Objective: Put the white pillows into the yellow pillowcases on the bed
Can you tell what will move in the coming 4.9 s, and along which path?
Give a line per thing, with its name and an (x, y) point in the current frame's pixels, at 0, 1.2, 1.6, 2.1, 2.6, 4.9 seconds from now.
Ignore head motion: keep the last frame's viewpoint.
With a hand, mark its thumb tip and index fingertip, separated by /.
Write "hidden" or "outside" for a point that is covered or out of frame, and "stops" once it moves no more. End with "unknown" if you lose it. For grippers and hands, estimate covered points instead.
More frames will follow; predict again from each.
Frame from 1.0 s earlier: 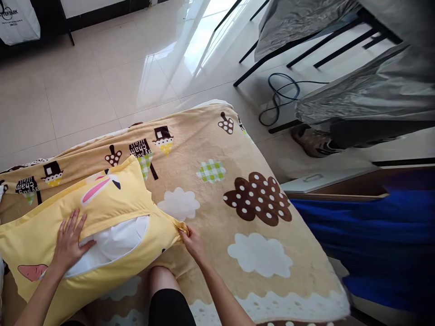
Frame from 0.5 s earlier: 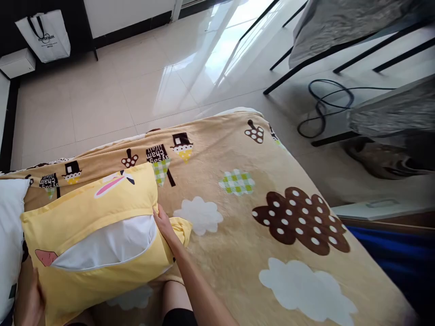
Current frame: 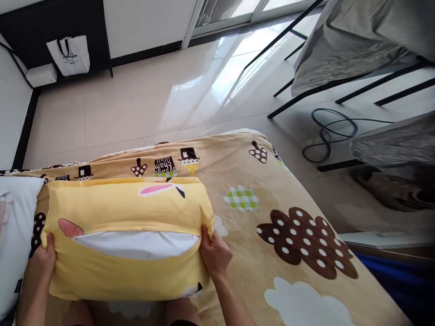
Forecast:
pillow in yellow pillowcase: (128, 239) (129, 232) (130, 232) (131, 236) (130, 234) (126, 228)
left hand: (52, 234)/(53, 243) (117, 223)/(124, 223) (108, 235)/(112, 222) (112, 228)/(112, 213) (104, 224)/(112, 222) (77, 200)/(79, 204)
right hand: (203, 224)/(204, 236) (122, 229)/(114, 225) (162, 245)/(154, 231) (163, 223)/(162, 208) (165, 221)/(169, 205) (166, 189)/(168, 189)

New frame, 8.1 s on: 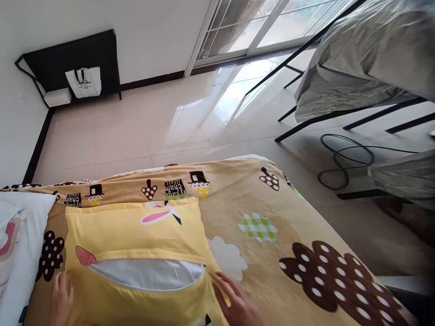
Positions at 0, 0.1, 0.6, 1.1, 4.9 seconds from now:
left hand: (73, 282)/(74, 279) (102, 291)/(107, 276) (121, 290)/(123, 286) (125, 275)/(127, 279) unknown
right hand: (210, 288)/(203, 277) (175, 305)/(166, 275) (175, 292)/(170, 289) unknown

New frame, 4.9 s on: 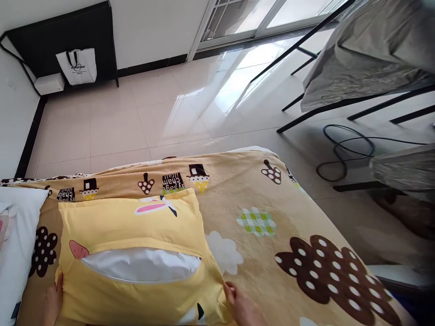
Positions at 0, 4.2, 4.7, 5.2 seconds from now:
pillow in yellow pillowcase: (136, 261) hidden (130, 240) (131, 242)

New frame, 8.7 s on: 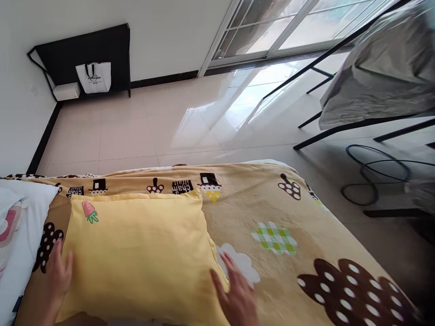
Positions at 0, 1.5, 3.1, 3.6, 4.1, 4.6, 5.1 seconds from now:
pillow in yellow pillowcase: (139, 259) (143, 247) (139, 260) (139, 259) (137, 255) (139, 253) (142, 254)
left hand: (70, 256)/(62, 242) (133, 258)/(132, 236) (69, 286)/(63, 271) unknown
right hand: (210, 272)/(216, 255) (149, 244)/(146, 225) (146, 250)/(147, 232) (147, 254)/(147, 236) (145, 222)/(141, 210) (169, 249)/(167, 231) (184, 273)/(190, 254)

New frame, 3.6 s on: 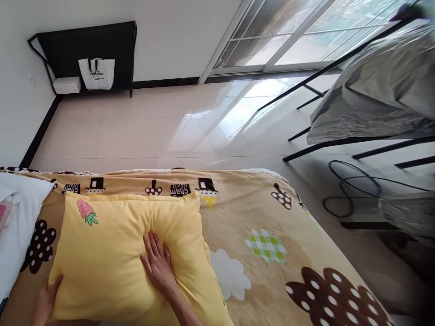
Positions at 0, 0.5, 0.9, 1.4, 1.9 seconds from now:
right hand: (142, 254)/(144, 236) (142, 222)/(139, 209) (166, 250)/(164, 233) (178, 274)/(186, 256) (176, 278)/(183, 260)

